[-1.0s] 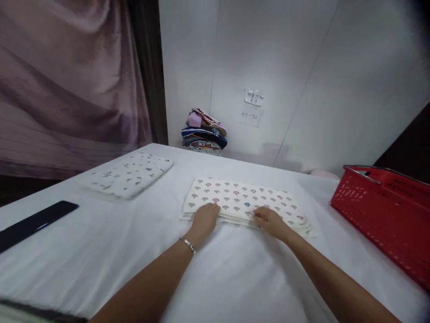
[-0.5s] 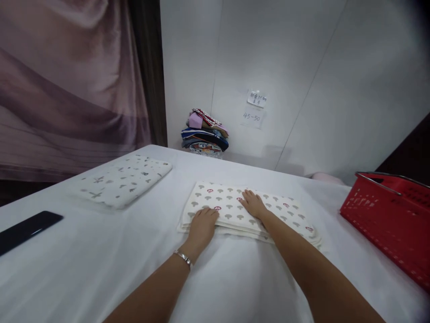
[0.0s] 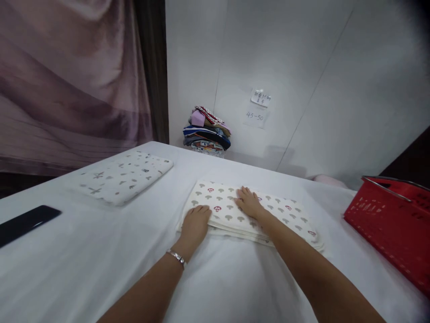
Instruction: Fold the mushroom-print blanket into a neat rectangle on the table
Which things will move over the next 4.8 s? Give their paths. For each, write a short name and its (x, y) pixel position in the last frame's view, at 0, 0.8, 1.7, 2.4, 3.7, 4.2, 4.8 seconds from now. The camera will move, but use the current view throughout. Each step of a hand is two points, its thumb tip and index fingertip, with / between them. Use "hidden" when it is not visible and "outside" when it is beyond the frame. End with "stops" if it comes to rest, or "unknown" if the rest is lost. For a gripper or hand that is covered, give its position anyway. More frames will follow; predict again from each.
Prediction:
white mushroom-print blanket: (247, 210) (246, 211) (255, 217) stops
left hand: (201, 219)/(212, 216) (201, 222)/(210, 213) (221, 224)/(222, 226) (222, 226)/(223, 229) (191, 214)/(183, 217) (192, 216)/(180, 228) (185, 218)/(176, 225)
right hand: (235, 199)/(237, 191) (263, 217)/(262, 209) (279, 231)/(274, 224) (262, 237)/(255, 229) (264, 243)/(257, 229) stops

